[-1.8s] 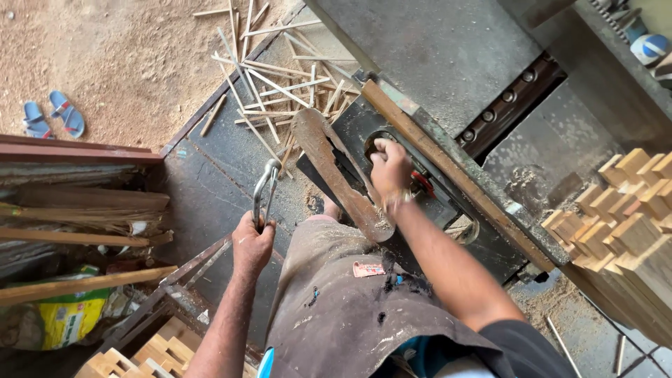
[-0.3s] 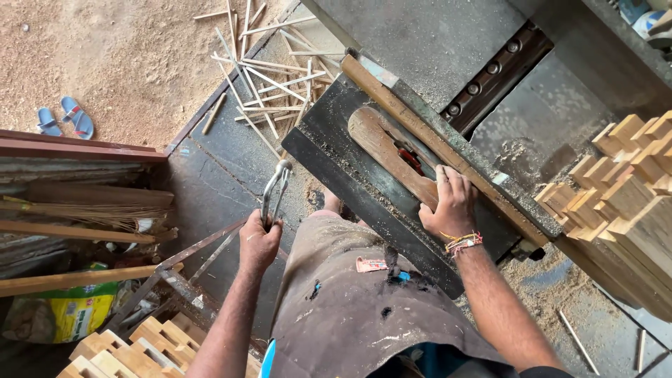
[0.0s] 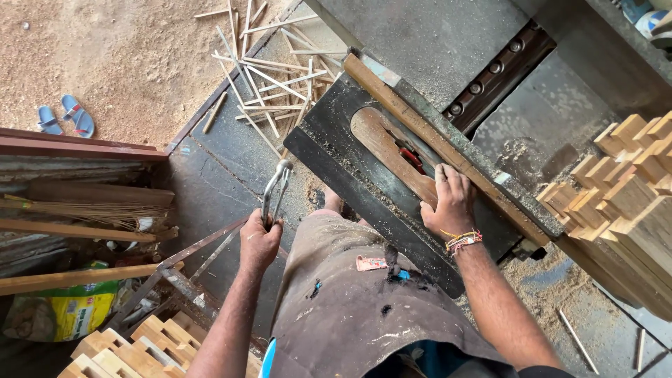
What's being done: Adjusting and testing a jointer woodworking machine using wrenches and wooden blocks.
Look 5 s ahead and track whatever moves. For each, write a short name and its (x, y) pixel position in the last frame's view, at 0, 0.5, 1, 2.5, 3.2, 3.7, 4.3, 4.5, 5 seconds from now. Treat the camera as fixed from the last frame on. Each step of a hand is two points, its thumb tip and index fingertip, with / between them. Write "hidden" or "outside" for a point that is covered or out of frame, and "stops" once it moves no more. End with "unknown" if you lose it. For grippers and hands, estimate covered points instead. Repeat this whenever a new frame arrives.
oval slotted wooden insert plate: (401, 165) (398, 162) (404, 166) (405, 167) (418, 168) stops
double open-ended spanner: (277, 204) (288, 202) (292, 199) (345, 210) (421, 211) (410, 226) (416, 222) stops
L-shaped socket wrench: (266, 206) (276, 204) (281, 198) (336, 203) (429, 201) (505, 262) (494, 273) (499, 273) (502, 273)
left hand: (279, 222)/(270, 229) (287, 221)/(278, 227) (291, 217)/(285, 220) (337, 220)/(329, 219) (444, 235)/(437, 235) (407, 235)/(426, 223) (408, 218)/(399, 218) (407, 218)/(399, 218) (405, 213)/(401, 211)
right hand: (424, 205)/(442, 166) (411, 191)/(425, 162) (460, 211)/(472, 196) (447, 216)/(466, 220) (459, 261)/(424, 252) (505, 293)/(507, 275) (499, 308)/(506, 287) (506, 308)/(515, 289) (506, 306)/(514, 286)

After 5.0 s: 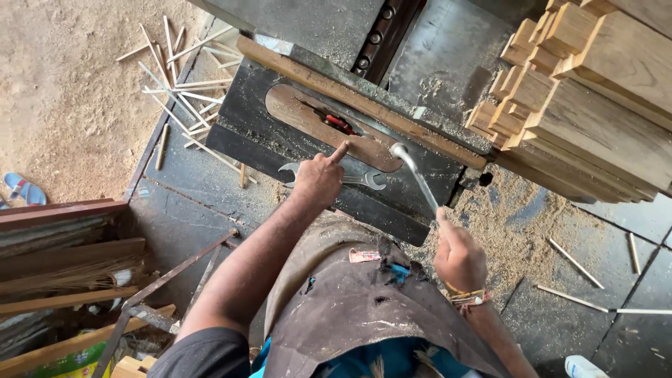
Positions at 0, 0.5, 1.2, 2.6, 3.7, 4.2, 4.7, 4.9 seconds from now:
oval slotted wooden insert plate: (333, 130) (333, 130) (333, 130) (316, 145) (235, 101) (214, 93) (181, 107) (178, 107)
L-shaped socket wrench: (430, 200) (424, 198) (424, 214) (399, 219) (402, 201) stops
left hand: (329, 174)/(330, 175) (331, 176)/(330, 177) (281, 165)/(290, 158) (305, 152)/(296, 140) (214, 124)/(202, 113) (193, 118)/(180, 110) (161, 136)/(147, 130) (158, 137)/(147, 129)
right hand: (442, 228)/(441, 206) (439, 230)/(435, 206) (438, 244)/(441, 229) (396, 220)/(408, 209) (392, 179)/(397, 179) (344, 149)/(341, 152) (277, 116)/(279, 117) (279, 115)/(281, 113)

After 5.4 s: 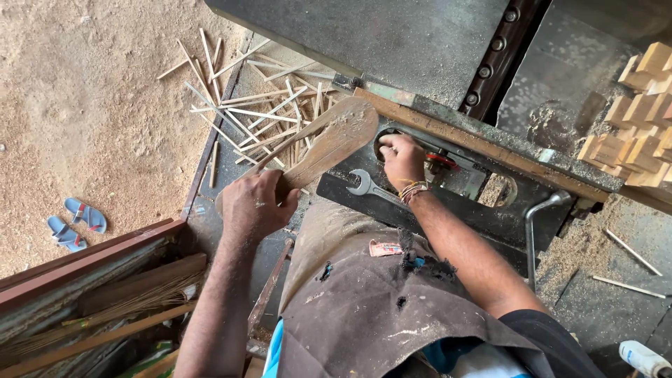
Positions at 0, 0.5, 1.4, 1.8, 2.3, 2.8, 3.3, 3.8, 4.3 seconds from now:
oval slotted wooden insert plate: (304, 164) (322, 159) (331, 162) (333, 162) (334, 164) (338, 163) (356, 162) (371, 170) (373, 179)
left hand: (294, 193)/(277, 184) (307, 188)/(292, 174) (315, 191)/(300, 180) (318, 191)/(301, 182) (320, 192)/(303, 182) (322, 190)/(305, 183) (329, 192)/(313, 186) (347, 193)/(334, 181) (354, 196)/(341, 183)
right hand: (381, 147)/(380, 142) (378, 150)/(380, 145) (376, 141)/(380, 138) (374, 142)/(379, 135) (374, 140)/(379, 132) (368, 144)/(369, 135) (435, 175)/(433, 166) (494, 205)/(484, 205) (499, 208)/(491, 201)

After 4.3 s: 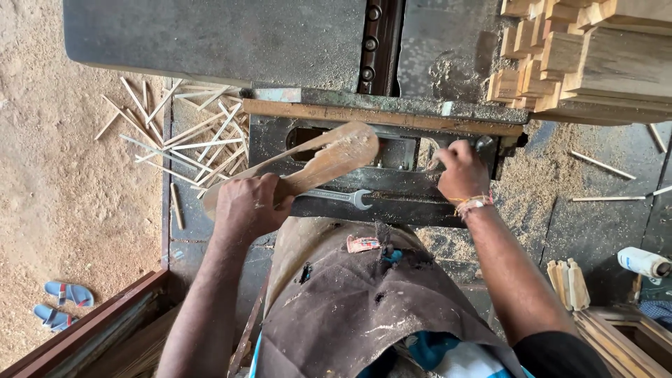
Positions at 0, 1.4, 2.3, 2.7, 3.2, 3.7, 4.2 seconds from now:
oval slotted wooden insert plate: (297, 176) (359, 164) (358, 158) (352, 164) (349, 158) stops
L-shaped socket wrench: (479, 168) (479, 168) (479, 168) (479, 168) (459, 198) (473, 204) (491, 203)
left hand: (290, 198)/(274, 189) (348, 175)/(336, 164) (314, 160)/(304, 131) (296, 177)/(289, 145) (267, 141)/(230, 143) (272, 145)/(235, 133) (284, 150)/(223, 125)
right hand: (449, 166)/(439, 162) (415, 188)/(428, 146) (411, 181)/(420, 153) (410, 182)/(424, 158) (438, 182)/(453, 162) (454, 200)/(472, 192) (472, 198)/(472, 176)

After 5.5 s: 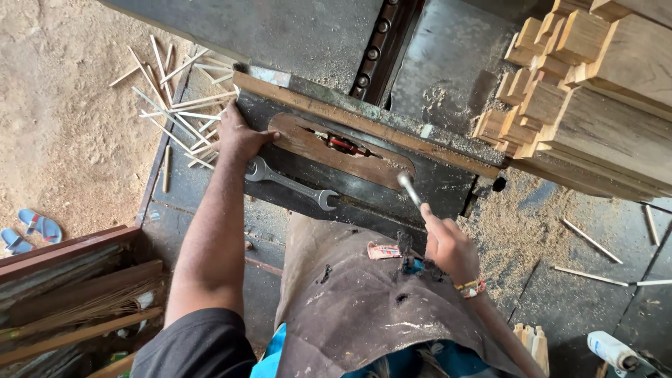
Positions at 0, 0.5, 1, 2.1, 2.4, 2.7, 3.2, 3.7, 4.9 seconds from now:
L-shaped socket wrench: (423, 210) (434, 203) (428, 210) (430, 195) (425, 194) (422, 193) (424, 194) (425, 196) (437, 217)
left hand: (280, 135)/(234, 98) (283, 131)/(234, 103) (278, 139)/(232, 102) (273, 128)/(240, 108) (273, 127)/(242, 109) (272, 129)/(238, 108) (272, 133)/(236, 104) (271, 133)/(247, 100) (323, 174)/(307, 170)
right hand: (430, 226)/(427, 203) (439, 217)/(437, 194) (432, 225)/(431, 202) (432, 207)/(431, 183) (428, 209)/(424, 185) (426, 207)/(422, 184) (426, 206)/(425, 184) (427, 209)/(427, 188) (431, 216)/(437, 212)

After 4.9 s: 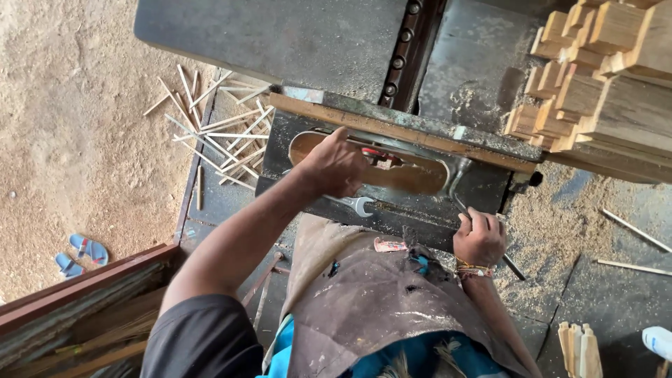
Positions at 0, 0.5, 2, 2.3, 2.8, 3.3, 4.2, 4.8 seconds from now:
oval slotted wooden insert plate: (370, 170) (283, 201) (224, 223) (228, 222) (227, 222) (231, 218) (352, 167) (376, 167)
left hand: (354, 179)/(338, 176) (276, 220)/(266, 221) (226, 245)/(212, 249) (229, 244)/(215, 248) (224, 242)/(216, 251) (236, 241)/(219, 242) (339, 181)/(325, 176) (364, 179)/(352, 166)
right hand: (464, 214)/(470, 210) (436, 201)/(456, 179) (322, 148)/(320, 144) (321, 149)/(318, 141) (322, 148)/(319, 142) (323, 149)/(320, 143) (447, 197)/(469, 181) (458, 206)/(472, 201)

